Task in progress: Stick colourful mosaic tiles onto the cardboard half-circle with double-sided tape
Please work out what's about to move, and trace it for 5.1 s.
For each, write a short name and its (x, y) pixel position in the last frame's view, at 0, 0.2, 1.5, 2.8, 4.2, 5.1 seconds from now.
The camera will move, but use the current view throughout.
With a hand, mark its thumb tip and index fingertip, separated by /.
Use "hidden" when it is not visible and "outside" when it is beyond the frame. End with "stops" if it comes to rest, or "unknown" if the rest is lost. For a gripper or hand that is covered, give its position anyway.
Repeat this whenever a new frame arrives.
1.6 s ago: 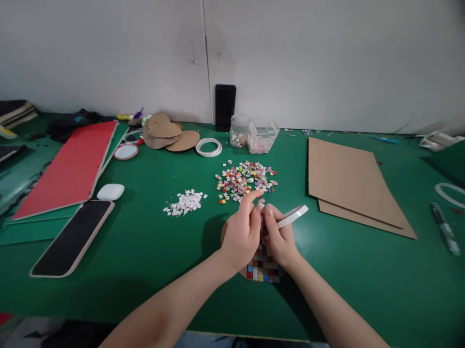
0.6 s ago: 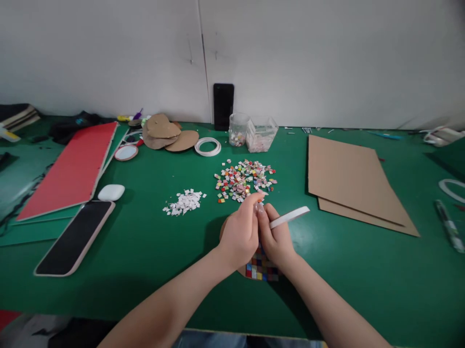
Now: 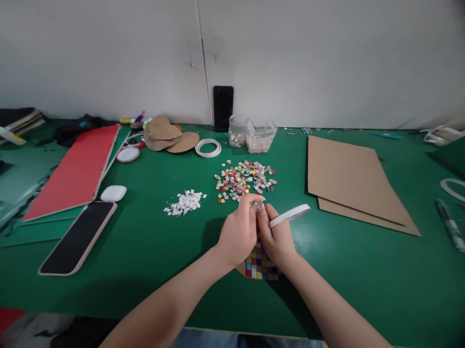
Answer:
white double-sided tape roll: (289, 217) (289, 216) (289, 215) (292, 216) (288, 216) (279, 212)
left hand: (255, 208)/(260, 200) (254, 205)/(260, 193) (255, 207)/(262, 199) (257, 204)/(257, 212) (254, 207)/(252, 218) (258, 202)/(256, 213)
right hand: (257, 210)/(261, 224) (257, 210)/(261, 224) (258, 210)/(261, 222) (262, 208)/(261, 223) (256, 211)/(257, 223) (256, 207)/(250, 220)

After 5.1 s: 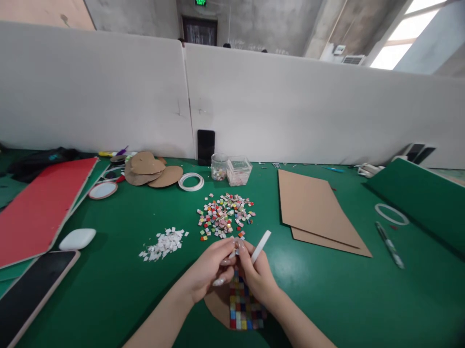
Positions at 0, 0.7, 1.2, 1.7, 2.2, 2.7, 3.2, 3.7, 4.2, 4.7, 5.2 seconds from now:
left hand: (240, 241)/(240, 252) (225, 226)/(228, 236) (220, 222)/(221, 242) (229, 230)/(224, 244) (228, 229)/(232, 236) (226, 227)/(220, 241) (188, 210)/(186, 216) (175, 228)/(180, 218) (174, 227)/(178, 218) (173, 231)/(176, 222) (176, 233)/(178, 228)
right hand: (239, 245)/(234, 259) (244, 243)/(240, 255) (239, 246)/(238, 260) (238, 248)/(239, 261) (238, 249)/(234, 261) (238, 250)/(240, 266) stops

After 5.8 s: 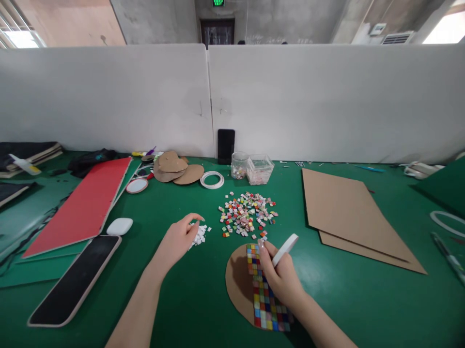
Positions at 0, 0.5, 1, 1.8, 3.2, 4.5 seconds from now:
left hand: (198, 225)/(203, 223) (200, 223)/(203, 219) (199, 222)/(204, 219) (199, 228)/(198, 205) (202, 225)/(197, 226) (194, 226)/(199, 216)

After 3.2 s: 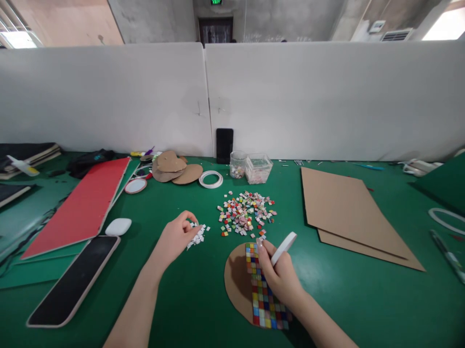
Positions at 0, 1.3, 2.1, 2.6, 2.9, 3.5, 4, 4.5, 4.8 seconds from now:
white double-sided tape roll: (283, 248) (283, 249) (283, 248) (270, 250) (270, 250) (261, 273) (251, 251) (242, 245) (248, 235)
left hand: (201, 225)/(196, 226) (193, 226)/(198, 216) (199, 215)/(205, 212) (247, 256)/(252, 251) (247, 259)/(249, 262) (244, 257)/(255, 239) (231, 241)/(236, 237) (229, 237)/(233, 226) (232, 241)/(238, 224)
right hand: (257, 247)/(263, 263) (257, 247)/(263, 263) (258, 246)/(263, 263) (249, 250)/(252, 274) (249, 246)/(255, 277) (247, 326)/(246, 325) (259, 268)/(247, 274) (252, 256)/(244, 266) (257, 246)/(252, 260)

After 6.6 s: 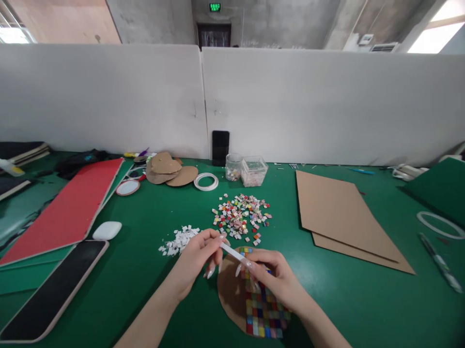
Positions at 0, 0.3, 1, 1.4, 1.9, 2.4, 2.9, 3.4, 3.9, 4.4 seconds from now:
white double-sided tape roll: (235, 254) (233, 253) (232, 259) (239, 268) (278, 254) (273, 255) (274, 250) (277, 250) (277, 251) (280, 252)
left hand: (225, 236)/(224, 246) (224, 232)/(222, 245) (222, 234)/(218, 224) (179, 208)/(176, 208) (267, 247)/(266, 233) (257, 259)/(261, 239) (248, 250)/(248, 253) (255, 266)/(256, 278) (254, 264)/(255, 275) (254, 263)/(255, 271)
right hand: (245, 260)/(239, 278) (245, 261)/(239, 277) (236, 276)/(232, 288) (258, 283)/(254, 282) (265, 242)/(260, 269) (255, 252)/(255, 274) (257, 247)/(259, 275) (258, 246)/(260, 267) (258, 247)/(254, 263) (256, 246)/(259, 269)

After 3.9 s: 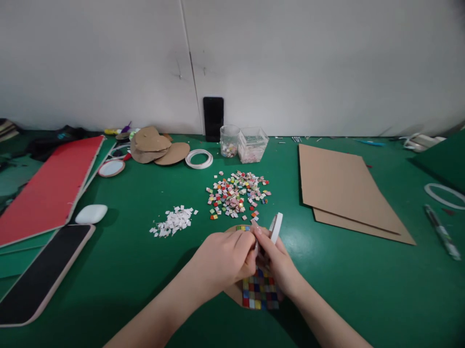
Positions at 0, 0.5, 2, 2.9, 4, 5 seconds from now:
white double-sided tape roll: (275, 230) (278, 232) (283, 237) (280, 232) (275, 232) (276, 231)
left hand: (250, 245)/(251, 256) (249, 244)/(251, 251) (247, 245)/(248, 253) (245, 249)/(244, 257) (245, 255)/(244, 258) (246, 250)/(244, 258)
right hand: (254, 228)/(250, 242) (252, 226)/(255, 249) (251, 231)/(244, 247) (254, 228)/(255, 250) (251, 229)/(251, 249) (251, 230)/(254, 247)

